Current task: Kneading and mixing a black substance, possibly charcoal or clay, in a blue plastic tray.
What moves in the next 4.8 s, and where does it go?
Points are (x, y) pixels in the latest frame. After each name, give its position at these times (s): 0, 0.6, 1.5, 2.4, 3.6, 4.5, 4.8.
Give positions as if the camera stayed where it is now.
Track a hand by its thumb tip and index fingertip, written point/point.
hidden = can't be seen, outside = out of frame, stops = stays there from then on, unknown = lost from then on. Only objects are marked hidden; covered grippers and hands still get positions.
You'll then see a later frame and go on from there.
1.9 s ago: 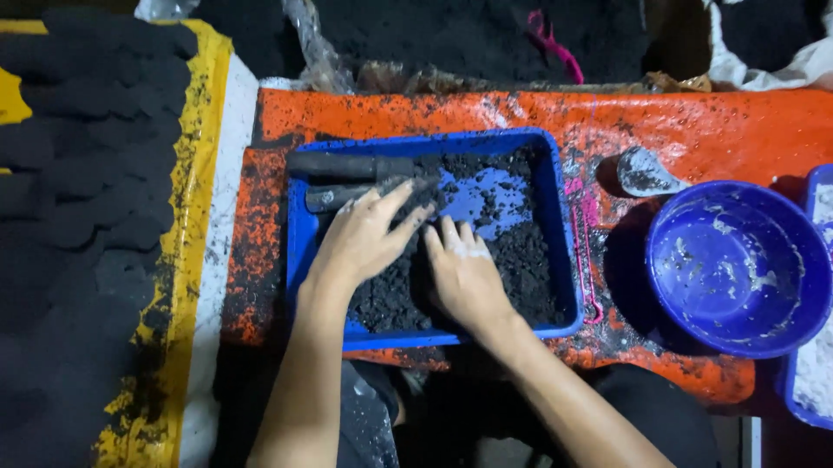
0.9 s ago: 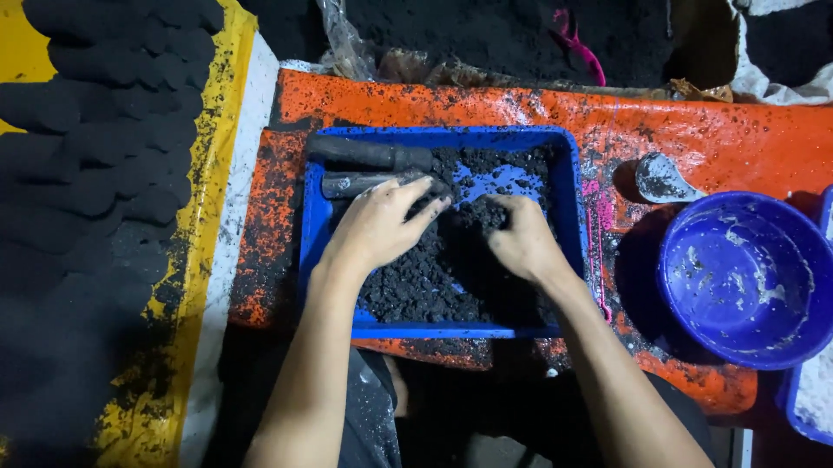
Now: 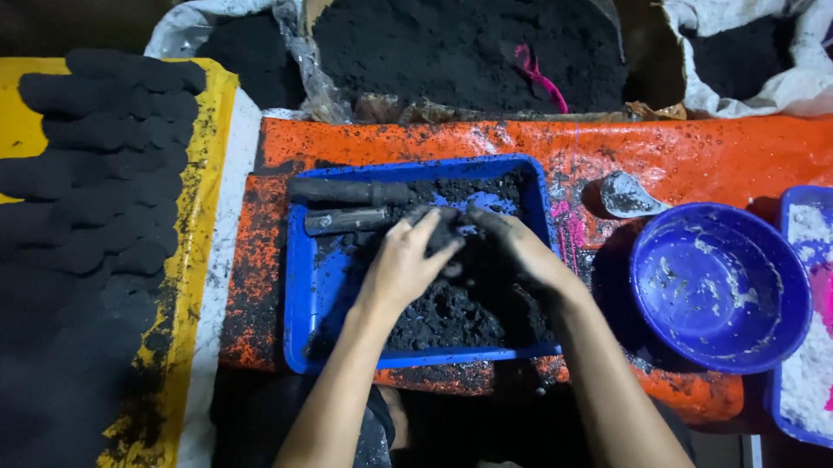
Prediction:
black charcoal mixture: (456, 279) (454, 285) (419, 281) (426, 282) (445, 270) (440, 269) (440, 265)
left hand: (458, 251)/(447, 221) (443, 230)/(434, 243) (374, 180)/(395, 183) (385, 180)/(368, 152) (443, 213)/(418, 183) (378, 200)/(405, 228) (396, 200)/(408, 215)
right hand: (460, 219)/(440, 231) (491, 252)/(484, 212) (426, 302)/(410, 243) (407, 238)/(399, 249) (436, 204)/(415, 211) (407, 258)/(392, 206) (446, 204)/(438, 183)

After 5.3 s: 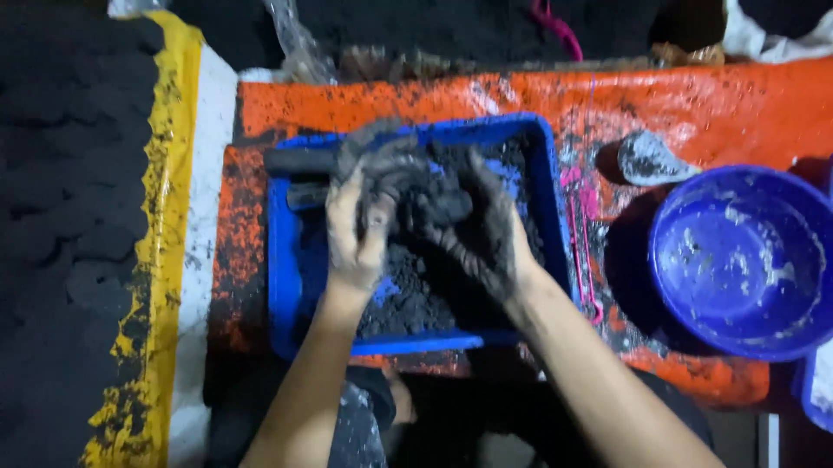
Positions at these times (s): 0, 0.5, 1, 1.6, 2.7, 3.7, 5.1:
black charcoal mixture: (429, 241) (429, 247) (435, 258) (447, 257) (436, 251) (438, 258) (417, 256)
left hand: (382, 210)/(357, 162) (422, 187)/(380, 147) (452, 229)/(411, 173) (446, 231)/(438, 216) (456, 222)/(438, 189) (417, 246)/(429, 209) (408, 198)/(401, 182)
right hand: (457, 150)/(440, 172) (465, 155)/(448, 178) (435, 187)/(438, 174) (465, 187)/(467, 167) (467, 186)/(464, 171) (489, 306)/(508, 227) (481, 239)/(489, 204)

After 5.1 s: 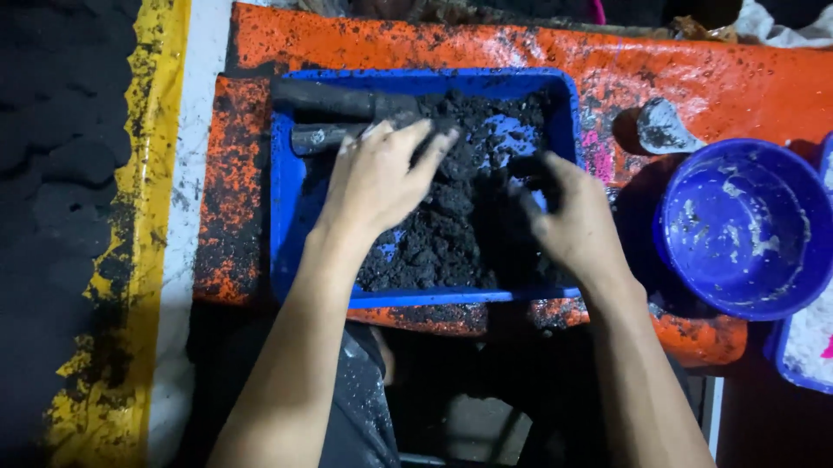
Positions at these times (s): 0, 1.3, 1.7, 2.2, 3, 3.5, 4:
left hand: (447, 140)/(433, 127) (420, 272)/(367, 253) (443, 278)/(399, 263) (457, 269)/(410, 266) (431, 200)/(421, 189) (432, 218)/(419, 187) (451, 194)/(424, 176)
right hand: (509, 194)/(519, 159) (520, 299)/(534, 298) (481, 298)/(486, 290) (471, 266)/(483, 250) (517, 189)/(506, 180) (454, 293)/(497, 151) (445, 193)/(445, 157)

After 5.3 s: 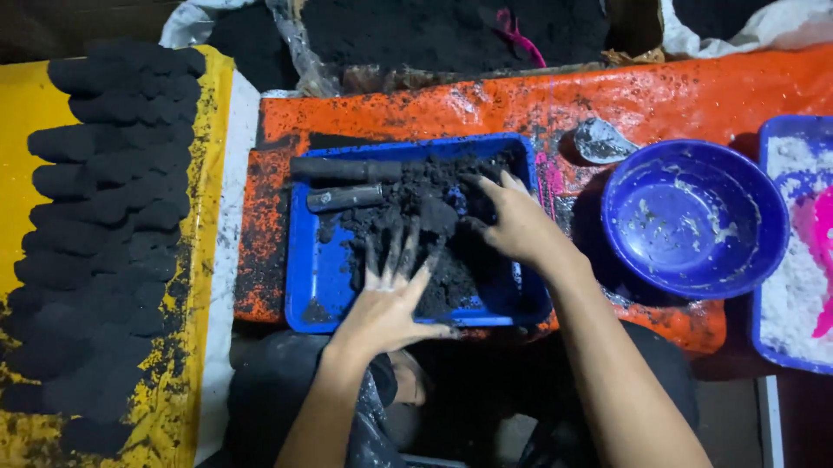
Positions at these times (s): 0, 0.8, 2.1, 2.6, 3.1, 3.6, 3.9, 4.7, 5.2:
black charcoal mixture: (436, 234) (421, 237) (436, 238) (427, 235) (419, 233) (419, 234) (426, 232) (414, 237) (408, 252)
left hand: (456, 336)/(436, 254) (367, 236)/(338, 233) (407, 232)/(388, 212) (409, 245)/(397, 222) (390, 221)/(381, 206) (384, 224)/(373, 206) (392, 222)/(380, 203) (379, 207)/(351, 214) (387, 205)/(379, 190)
right hand: (474, 229)/(476, 181) (474, 209)/(480, 175) (435, 202)/(441, 172) (463, 238)/(438, 184) (442, 245)/(428, 190) (449, 240)/(438, 193) (417, 228)/(417, 226) (403, 196)/(407, 155) (386, 199)/(381, 181)

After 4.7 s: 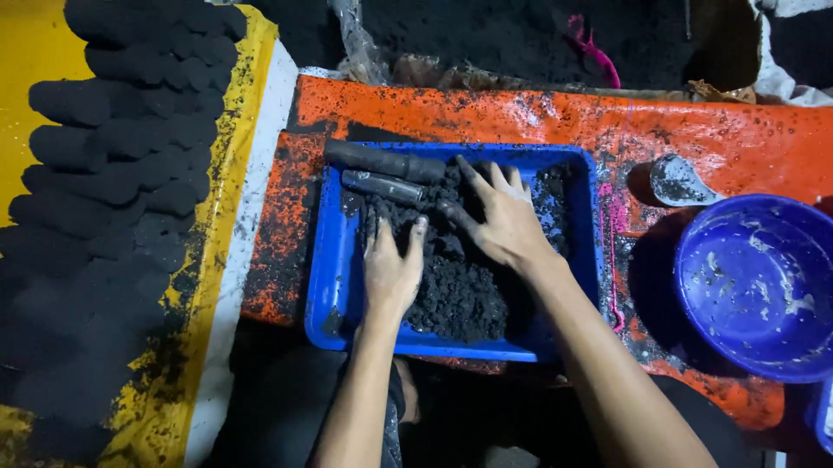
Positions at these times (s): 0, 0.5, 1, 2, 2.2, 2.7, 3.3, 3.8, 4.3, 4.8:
black charcoal mixture: (456, 260) (447, 276) (453, 281) (452, 292) (452, 284) (446, 267) (438, 264) (444, 253) (441, 256) (433, 254)
short metal tube: (384, 187) (384, 187) (384, 187) (384, 187) (373, 187) (439, 111) (461, 131) stops
left hand: (423, 222)/(383, 221) (431, 221)/(421, 200) (460, 268)/(424, 226) (410, 268)/(397, 233) (411, 279)/(397, 237) (435, 279)/(403, 231) (395, 294)/(385, 246) (395, 307)/(395, 272) (392, 307)/(386, 261) (341, 246)/(297, 215)
right hand: (451, 213)/(460, 165) (432, 214)/(426, 191) (441, 314)/(448, 227) (450, 263)/(438, 205) (409, 198)/(379, 162) (464, 136)/(456, 96) (425, 216)/(437, 189) (345, 198)/(345, 169) (344, 216)/(342, 211) (345, 269)/(347, 253)

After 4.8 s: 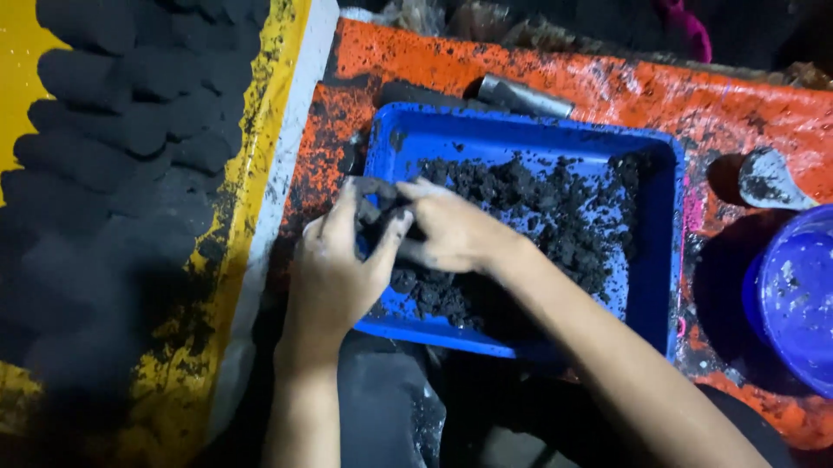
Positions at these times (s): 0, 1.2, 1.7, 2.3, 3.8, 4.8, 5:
black charcoal mixture: (501, 241) (540, 256) (536, 244) (534, 243) (605, 261) (601, 260) (595, 261)
left hand: (401, 224)/(353, 183) (523, 253)/(463, 200) (547, 234)/(519, 188) (553, 204)/(520, 178) (605, 246)/(598, 187) (573, 226)/(586, 169) (580, 218)/(589, 170)
right hand: (395, 248)/(395, 229) (547, 350)/(567, 212) (534, 281)/(531, 230) (515, 244)/(529, 232) (687, 207)/(688, 189) (689, 220)/(736, 163) (707, 216)/(811, 144)

